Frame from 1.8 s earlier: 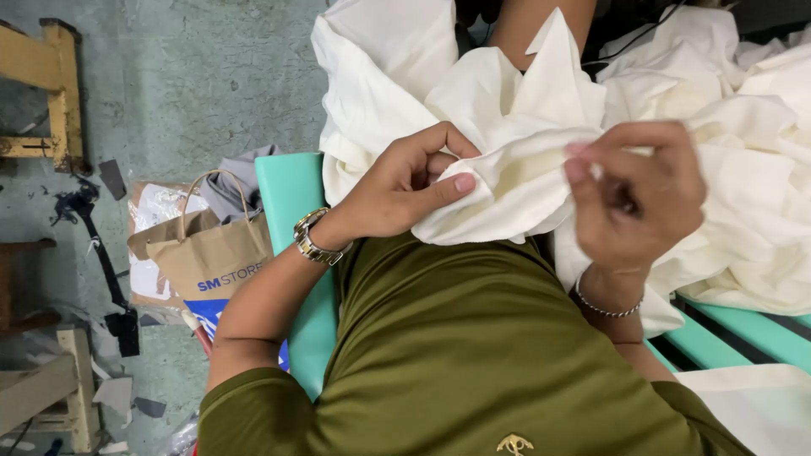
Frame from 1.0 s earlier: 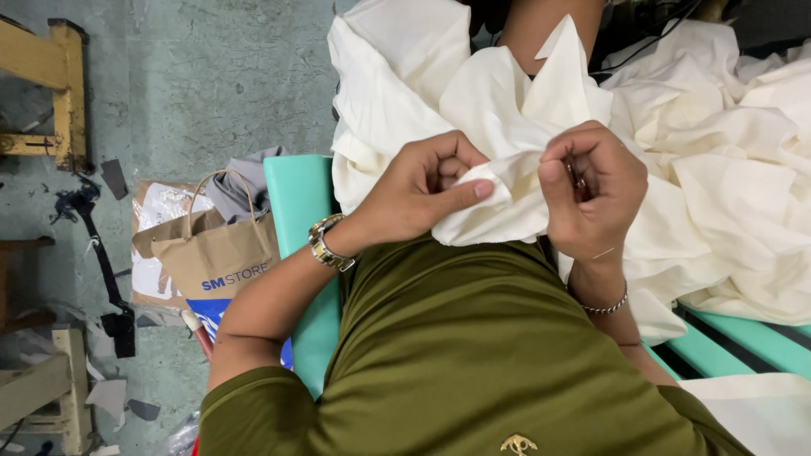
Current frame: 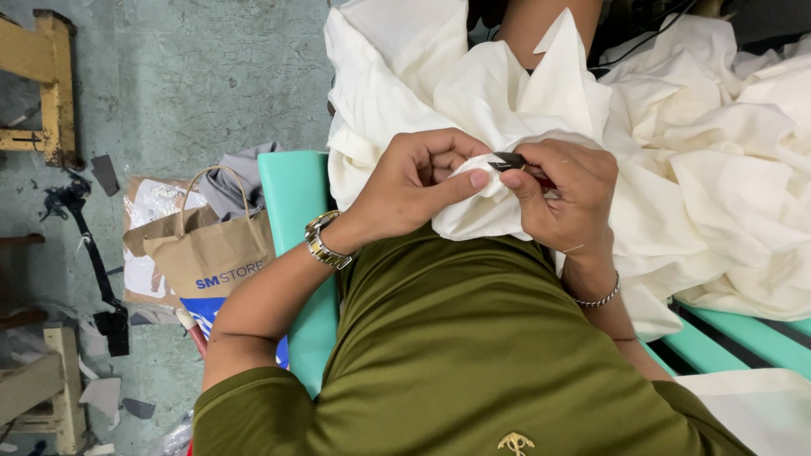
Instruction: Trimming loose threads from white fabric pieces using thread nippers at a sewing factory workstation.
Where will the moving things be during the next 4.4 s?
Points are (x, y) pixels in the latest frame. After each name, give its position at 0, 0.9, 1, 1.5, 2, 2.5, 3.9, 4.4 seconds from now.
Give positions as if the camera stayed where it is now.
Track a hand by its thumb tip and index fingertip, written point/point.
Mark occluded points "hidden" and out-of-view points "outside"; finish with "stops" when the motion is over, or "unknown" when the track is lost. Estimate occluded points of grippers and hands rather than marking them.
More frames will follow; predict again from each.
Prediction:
red-handled thread nippers: (526, 168) (533, 160) (550, 154) (579, 154) (538, 155) (530, 161) (531, 174) (516, 175)
left hand: (480, 175)/(493, 161) (480, 174)/(495, 148) (479, 174)/(495, 147) (479, 175)/(497, 156) (469, 158)/(493, 142) (470, 157)/(494, 140) (465, 160)/(467, 177) (471, 165)/(459, 193)
right hand: (500, 164)/(509, 163) (519, 149)/(515, 162) (538, 144)/(523, 153) (556, 129)/(546, 142) (509, 154)/(518, 151) (504, 157)/(510, 155) (506, 164)/(514, 170) (496, 164)/(500, 174)

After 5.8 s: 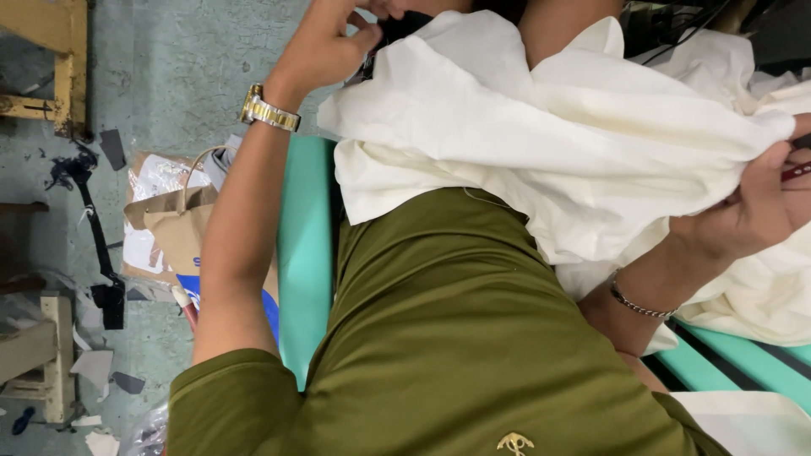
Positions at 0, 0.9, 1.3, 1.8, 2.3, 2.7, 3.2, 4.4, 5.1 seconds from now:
white hemmed fabric piece: (551, 133) (559, 127) (561, 130) (553, 125) (554, 119) (556, 119) (556, 116) (544, 114) (523, 127)
red-handled thread nippers: (796, 168) (715, 164) (679, 162) (609, 159) (575, 184) (583, 180) (540, 157) (593, 159) (707, 122)
left hand: (369, 27)/(397, 14) (411, 59)/outside (483, 108)/(499, 56) (505, 152)/(525, 108) (506, 147)/(519, 107) (491, 121)/(497, 76) (494, 132)/(501, 95) (471, 165)/(502, 72) (321, 53)/outside
right hand: (787, 141)/(767, 118) (796, 101)/(772, 133) (640, 127)/(642, 141) (580, 138)/(579, 150) (544, 155)/(547, 161) (576, 194)/(557, 153) (528, 161)/(523, 149) (552, 134)/(585, 161) (668, 94)/(694, 124)

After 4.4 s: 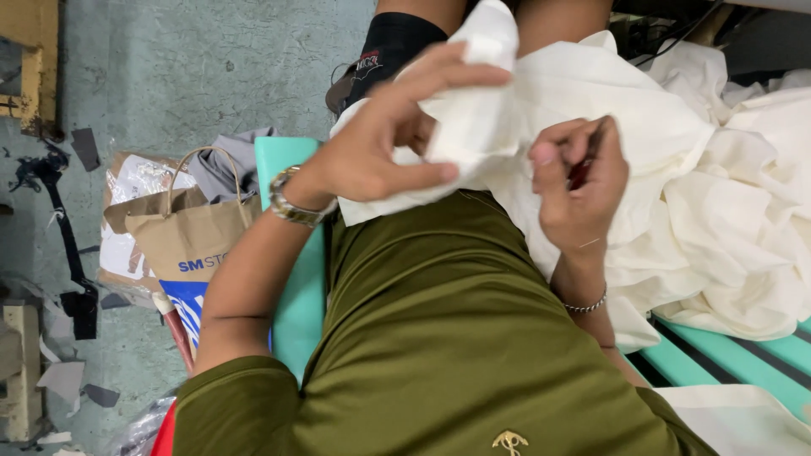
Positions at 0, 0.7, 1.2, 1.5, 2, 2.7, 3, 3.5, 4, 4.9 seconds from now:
white hemmed fabric piece: (539, 120) (516, 133) (512, 133) (510, 132) (523, 131) (504, 128) (501, 128) (514, 136) (521, 144) (518, 150)
red-handled thread nippers: (583, 165) (688, 130) (676, 120) (668, 121) (628, 139) (625, 123) (613, 129) (587, 167) (585, 170) (540, 216)
left hand: (467, 170)/(498, 80) (316, 56)/outside (345, 50)/(337, 20) (357, 37)/(336, 28) (471, 138)/(489, 124) (287, 36)/(255, 23) (354, 6)/(355, 29) (405, 139)/(400, 62) (460, 213)/(485, 177) (425, 12)/(431, 21)
right hand: (544, 140)/(575, 166) (651, 103)/(675, 132) (640, 98)/(662, 129) (633, 99)/(656, 127) (582, 120)/(621, 144) (581, 114)/(615, 119) (571, 124)/(607, 138) (550, 169)/(584, 186) (523, 177)/(576, 174) (491, 239)/(541, 224)

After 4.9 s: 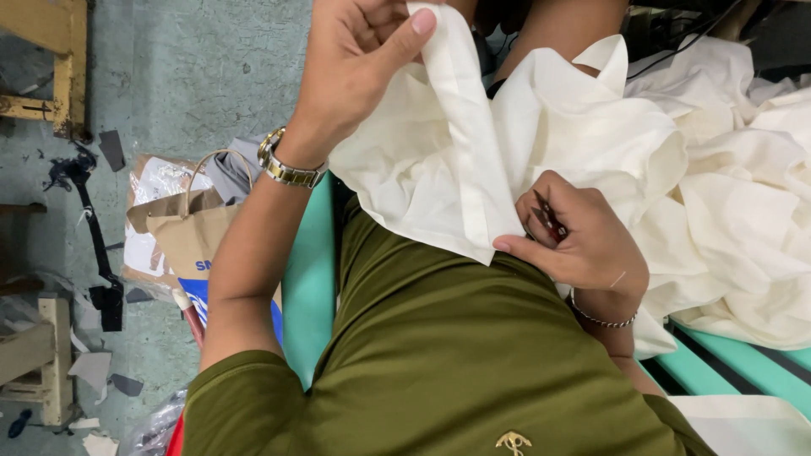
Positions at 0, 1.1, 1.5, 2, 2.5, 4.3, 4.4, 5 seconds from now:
white hemmed fabric piece: (526, 152) (529, 139) (526, 140) (527, 142) (528, 142) (542, 150) (541, 150) (534, 152)
red-handled thread nippers: (550, 218) (538, 204) (529, 189) (520, 194) (521, 195) (492, 248) (490, 247) (485, 246)
left hand: (431, 14)/(438, 23) (455, 161)/(447, 101) (471, 167)/(450, 118) (478, 187)/(461, 137) (478, 181)/(458, 133) outside (375, 7)/outside (315, 59)/(315, 57)
right hand: (500, 241)/(550, 226) (486, 214)/(530, 206) (506, 191)/(515, 196) (489, 198)/(506, 206) (474, 212)/(506, 201) (468, 263)/(490, 252) stops

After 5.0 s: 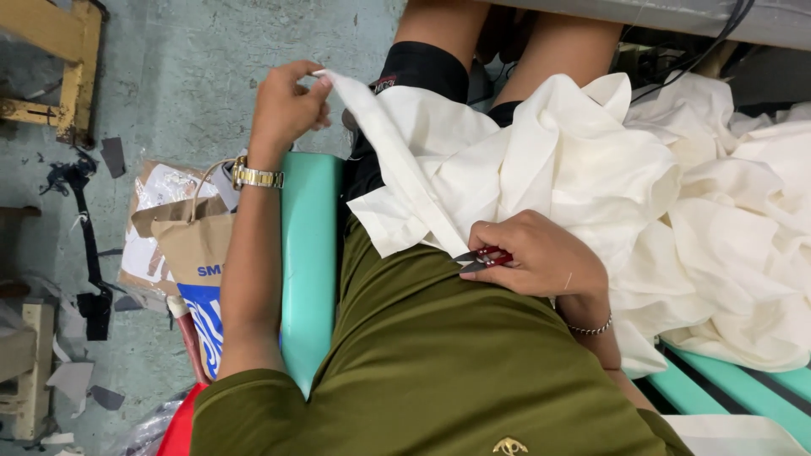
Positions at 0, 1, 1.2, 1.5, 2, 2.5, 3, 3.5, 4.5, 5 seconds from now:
white hemmed fabric piece: (532, 171) (533, 165) (534, 165) (539, 167) (558, 147) (555, 170) (524, 216) (519, 222) (499, 204) (469, 186)
red-handled thread nippers: (485, 258) (487, 247) (489, 242) (504, 233) (575, 226) (575, 234) (620, 215) (675, 222) (692, 190) (691, 170)
left hand: (328, 79)/(328, 77) (386, 73)/outside (428, 122)/(433, 43) (452, 165)/(470, 99) (494, 233)/(555, 203) (483, 192)/(490, 161) (286, 123)/(233, 116) (189, 178)/(140, 157) (209, 127)/(208, 100) unknown
right hand: (464, 275)/(490, 262) (463, 266)/(483, 250) (463, 263)/(483, 243) (471, 246)/(487, 229) (573, 230)/(559, 223) (509, 249)/(565, 231) (544, 220)/(607, 206) (605, 195)/(664, 211) (614, 168)/(686, 185) (634, 171)/(682, 165)

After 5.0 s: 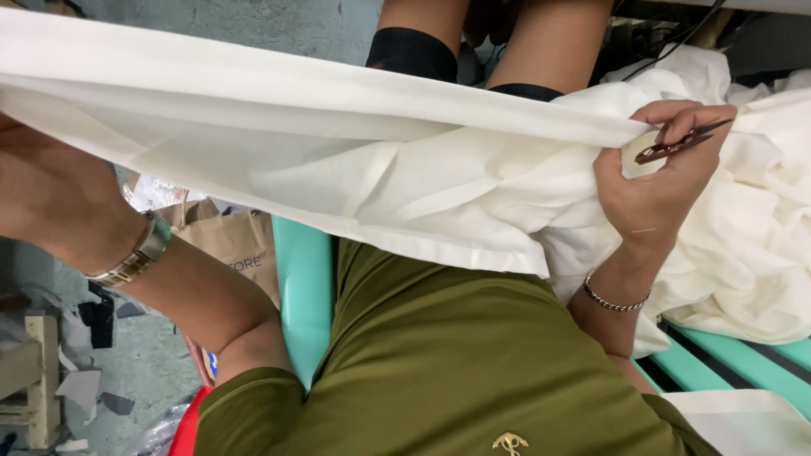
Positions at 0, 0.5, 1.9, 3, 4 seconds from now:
white hemmed fabric piece: (456, 171) (447, 158) (504, 171) (491, 183) (485, 183)
red-handled thread nippers: (682, 142) (706, 136) (615, 166) (541, 150) (539, 147)
right hand: (623, 146)/(672, 138) (646, 117)/(694, 129) (646, 187)/(603, 163) (525, 147)/(528, 159) (523, 141)/(525, 154)

